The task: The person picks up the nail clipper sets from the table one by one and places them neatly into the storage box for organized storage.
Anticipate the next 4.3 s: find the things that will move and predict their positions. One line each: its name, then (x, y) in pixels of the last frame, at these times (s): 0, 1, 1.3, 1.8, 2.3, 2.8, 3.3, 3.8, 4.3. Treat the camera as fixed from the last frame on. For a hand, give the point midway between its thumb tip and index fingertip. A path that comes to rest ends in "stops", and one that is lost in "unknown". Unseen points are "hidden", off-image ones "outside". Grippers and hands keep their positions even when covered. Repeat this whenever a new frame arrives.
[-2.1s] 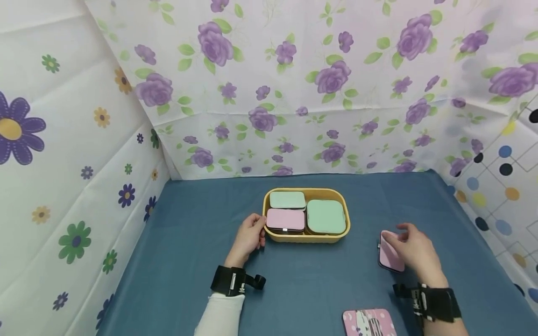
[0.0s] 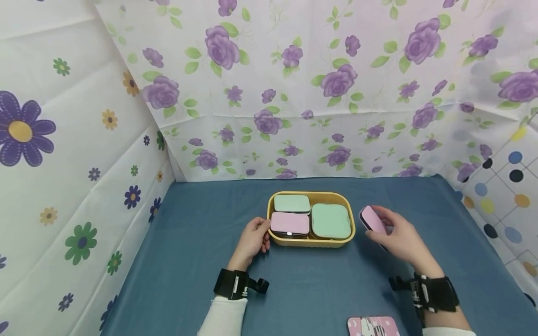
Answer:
plain pink nail clipper case: (374, 222) (331, 201) stops
right hand: (363, 217) (318, 202) (316, 203) (314, 204) (313, 203) (316, 206) (334, 211) (358, 235) (361, 302)

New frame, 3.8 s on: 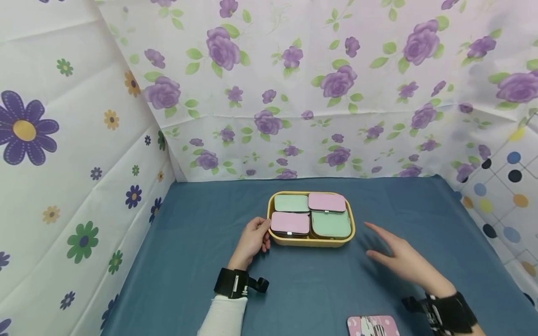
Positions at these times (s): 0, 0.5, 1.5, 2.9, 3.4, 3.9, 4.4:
pink cartoon-print nail clipper case: (373, 327) (373, 327) (369, 326) (361, 291) (354, 266) (345, 238) (332, 225)
right hand: (358, 235) (360, 302) (353, 324) (346, 289) (341, 262) (335, 239) (322, 226)

